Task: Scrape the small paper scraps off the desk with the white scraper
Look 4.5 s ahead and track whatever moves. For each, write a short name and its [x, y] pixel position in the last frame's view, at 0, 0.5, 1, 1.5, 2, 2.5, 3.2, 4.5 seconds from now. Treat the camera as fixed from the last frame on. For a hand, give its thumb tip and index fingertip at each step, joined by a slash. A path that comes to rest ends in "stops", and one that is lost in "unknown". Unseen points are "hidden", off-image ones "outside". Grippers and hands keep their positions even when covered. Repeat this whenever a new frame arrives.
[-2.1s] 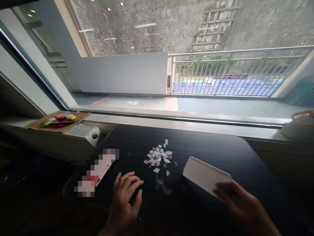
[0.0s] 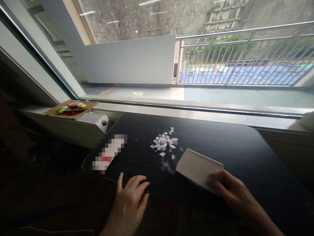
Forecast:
white plastic scraper: [200, 170] [190, 176] [193, 180] [189, 189] [189, 190] [189, 184] [193, 171] [190, 174]
left hand: [142, 192]/[150, 185] [140, 193]/[152, 185] [148, 195]/[162, 185] [150, 198]/[163, 189] [148, 198]/[163, 188] [144, 198]/[159, 185] [143, 196]/[155, 183] [141, 193]/[151, 178]
right hand: [212, 181]/[208, 183] [202, 180]/[199, 182] [205, 185]/[203, 189] [201, 193]/[198, 195] [201, 191]/[197, 194] [201, 188]/[198, 192] [202, 179]/[198, 179] [203, 181]/[200, 183]

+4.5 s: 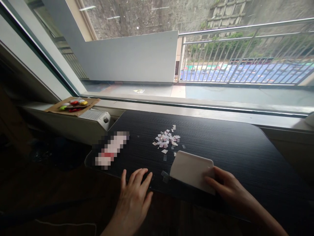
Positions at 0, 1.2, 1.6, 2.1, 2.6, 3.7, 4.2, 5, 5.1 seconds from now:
white plastic scraper: [193, 171] [187, 182] [188, 170] [187, 176] [186, 182] [194, 160] [201, 159] [211, 168] [209, 169]
left hand: [143, 189]/[153, 174] [143, 190]/[154, 174] [142, 190]/[154, 174] [140, 191]/[153, 174] [140, 191]/[153, 175] [135, 190]/[152, 174] [137, 190]/[153, 174] [140, 188]/[152, 174] [144, 186]/[155, 171]
right hand: [205, 177]/[203, 180] [199, 187]/[195, 188] [198, 177]/[197, 180] [198, 181]/[195, 182] [198, 187]/[193, 187] [208, 168]/[205, 170] [211, 168]/[207, 169] [227, 178]/[220, 178] [224, 178]/[218, 179]

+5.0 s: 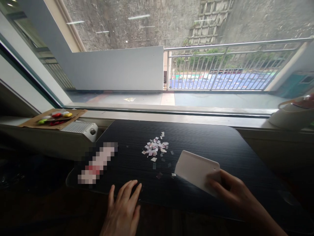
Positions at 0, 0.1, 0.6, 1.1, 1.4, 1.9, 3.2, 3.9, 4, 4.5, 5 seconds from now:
white plastic scraper: [197, 172] [196, 172] [199, 176] [206, 179] [211, 180] [212, 184] [190, 186] [191, 181] [188, 184] [181, 180] [178, 188]
left hand: [129, 203]/[142, 185] [133, 200]/[145, 182] [172, 195]/[176, 180] [172, 192]/[172, 179] [150, 189]/[154, 176] [138, 196]/[143, 182] [139, 198]/[146, 182] [140, 200]/[148, 183] [139, 201]/[148, 182] [134, 203]/[148, 183] [134, 204]/[148, 182]
right hand: [211, 179]/[206, 180] [208, 180]/[204, 181] [211, 182]/[208, 185] [219, 186]/[216, 190] [224, 188]/[222, 192] [226, 187]/[224, 189] [202, 192]/[199, 196] [203, 187]/[200, 189] [200, 189]/[197, 194] [191, 186]/[190, 190] [189, 193]/[187, 196]

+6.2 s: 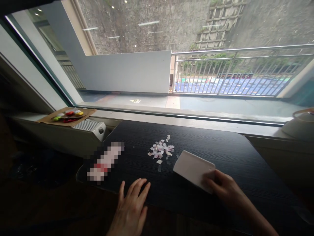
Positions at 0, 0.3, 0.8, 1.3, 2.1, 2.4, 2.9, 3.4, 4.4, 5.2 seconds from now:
white plastic scraper: [195, 170] [192, 162] [189, 172] [187, 192] [186, 178] [177, 174] [174, 183] [185, 190] [169, 182] [170, 195]
left hand: [136, 203]/[151, 184] [135, 203]/[151, 184] [136, 204]/[151, 184] [137, 204]/[151, 185] [136, 206]/[151, 185] [136, 204]/[151, 184] [130, 207]/[145, 190] [130, 208]/[145, 191] [129, 205]/[141, 187] [127, 204]/[140, 188]
right hand: [204, 178]/[201, 179] [200, 170]/[196, 169] [199, 180]/[196, 180] [200, 199]/[197, 202] [195, 188]/[192, 188] [187, 179]/[185, 182] [185, 188]/[185, 192] [195, 198]/[193, 201] [180, 188]/[179, 190] [183, 201]/[183, 206]

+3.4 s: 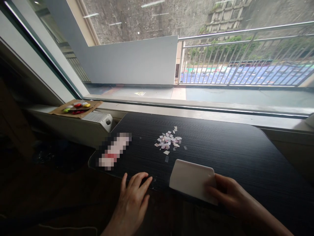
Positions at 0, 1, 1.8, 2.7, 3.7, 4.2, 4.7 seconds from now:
white plastic scraper: [193, 180] [177, 171] [178, 184] [174, 193] [201, 182] [199, 182] [198, 182]
left hand: [139, 193]/[153, 179] [138, 191]/[149, 175] [136, 189]/[148, 176] [134, 189]/[147, 177] [145, 192]/[153, 185] [148, 192]/[153, 197] [146, 190]/[149, 195]
right hand: [204, 188]/[201, 190] [188, 178]/[186, 180] [191, 190]/[191, 195] [188, 190]/[186, 199] [212, 189]/[209, 190] [211, 190]/[207, 191] [211, 187]/[206, 189]

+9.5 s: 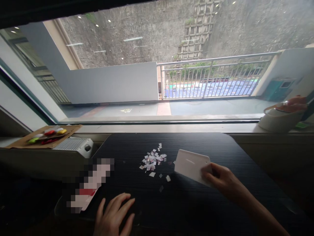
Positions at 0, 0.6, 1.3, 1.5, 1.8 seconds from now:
small white paper scrap: [168, 178] [166, 175] [164, 171] [173, 176] [173, 176]
left hand: [131, 208]/[139, 197] [166, 173]/[167, 177] [160, 170]/[164, 168] [160, 168]/[164, 168] [160, 167]/[162, 165]

